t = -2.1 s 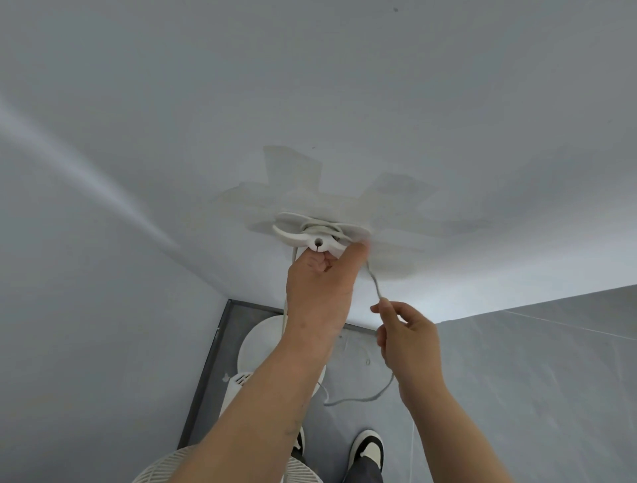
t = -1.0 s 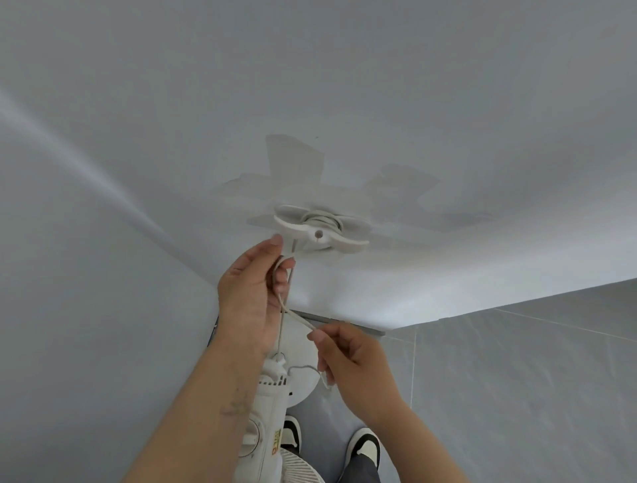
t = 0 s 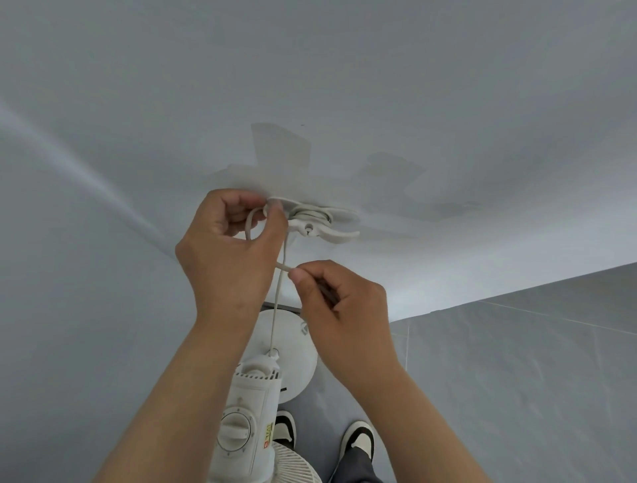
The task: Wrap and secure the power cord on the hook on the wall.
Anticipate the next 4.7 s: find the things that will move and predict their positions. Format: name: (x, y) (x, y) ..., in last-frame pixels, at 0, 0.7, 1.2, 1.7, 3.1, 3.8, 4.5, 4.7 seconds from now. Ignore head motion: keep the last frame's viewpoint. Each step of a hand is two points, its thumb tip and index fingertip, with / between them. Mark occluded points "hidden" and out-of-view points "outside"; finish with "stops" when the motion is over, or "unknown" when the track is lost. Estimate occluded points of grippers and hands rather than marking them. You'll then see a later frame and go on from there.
white power cord with plug: (282, 266) (299, 248) (354, 227) (361, 223) (313, 260) (295, 295) (277, 259) (296, 256)
left hand: (277, 198)/(264, 199) (266, 208)/(240, 195) (311, 207)/(289, 217) (341, 216)/(291, 217) (312, 278)/(322, 286) (281, 241)/(288, 257) (265, 200)/(273, 211) (259, 209)/(271, 223)
right hand: (296, 272)/(290, 289) (325, 250)/(318, 267) (385, 233)/(377, 251) (394, 234)/(383, 249) (319, 350)/(314, 372) (343, 329)/(336, 351) (311, 276)/(299, 295) (334, 262)/(321, 280)

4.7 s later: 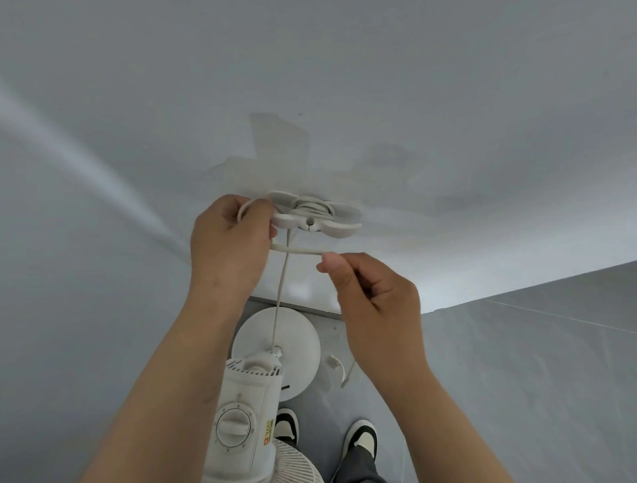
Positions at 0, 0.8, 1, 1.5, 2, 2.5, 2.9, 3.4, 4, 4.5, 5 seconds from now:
white power cord with plug: (296, 250) (355, 214) (343, 220) (342, 219) (324, 213) (345, 253) (324, 249) (302, 237) (251, 228) (305, 207) (319, 199)
left hand: (259, 203)/(271, 218) (325, 203)/(299, 212) (325, 210)/(298, 211) (324, 213)/(296, 219) (344, 221)/(287, 202) (346, 261)/(357, 253) (327, 252)/(327, 276) (293, 240)/(311, 239) (267, 201)/(273, 205) (269, 197)/(252, 182) (262, 170)/(269, 185)
right hand: (334, 255)/(322, 275) (406, 229)/(385, 252) (388, 241)/(372, 262) (410, 244)/(395, 258) (364, 252)/(353, 276) (356, 303)/(346, 334) (368, 331)/(382, 353) (343, 360)/(359, 375) (310, 336)/(327, 371) (289, 334)/(282, 352) (392, 246)/(382, 258)

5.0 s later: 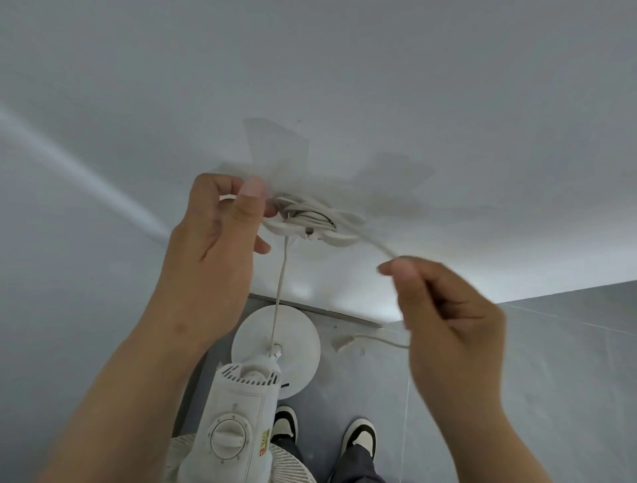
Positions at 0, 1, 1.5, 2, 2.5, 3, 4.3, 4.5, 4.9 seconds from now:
left hand: (256, 178)/(264, 192) (318, 285)/(332, 234) (298, 280)/(307, 270) (290, 250)/(301, 256) (271, 234)/(268, 253) (252, 202)/(270, 233) (272, 202)/(277, 218) (266, 209)/(282, 208) (325, 227)/(281, 200)
right hand: (394, 261)/(382, 273) (376, 268)/(359, 286) (311, 279)/(308, 328) (315, 322)/(304, 369) (336, 340)/(328, 366) (306, 308)/(300, 334) (352, 286)/(343, 310) (409, 261)/(390, 284) (391, 257)/(376, 285)

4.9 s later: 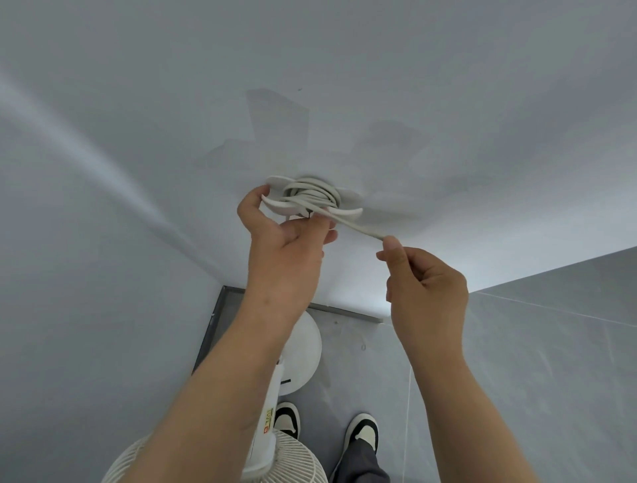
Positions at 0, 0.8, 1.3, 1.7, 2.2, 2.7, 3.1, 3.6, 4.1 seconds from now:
left hand: (325, 206)/(282, 181) (343, 212)/(320, 206) (330, 211)/(317, 210) (329, 233)/(297, 203) (314, 241)/(284, 213) (273, 228)/(267, 231) (262, 222)/(253, 219) (268, 200)/(262, 185) (280, 194)/(281, 191)
right hand: (389, 235)/(375, 263) (399, 233)/(386, 266) (367, 238)/(354, 268) (336, 245)/(319, 287) (340, 306)/(337, 306) (296, 269)/(300, 252) (272, 244)/(279, 228) (301, 189)/(321, 178) (344, 191)/(364, 183)

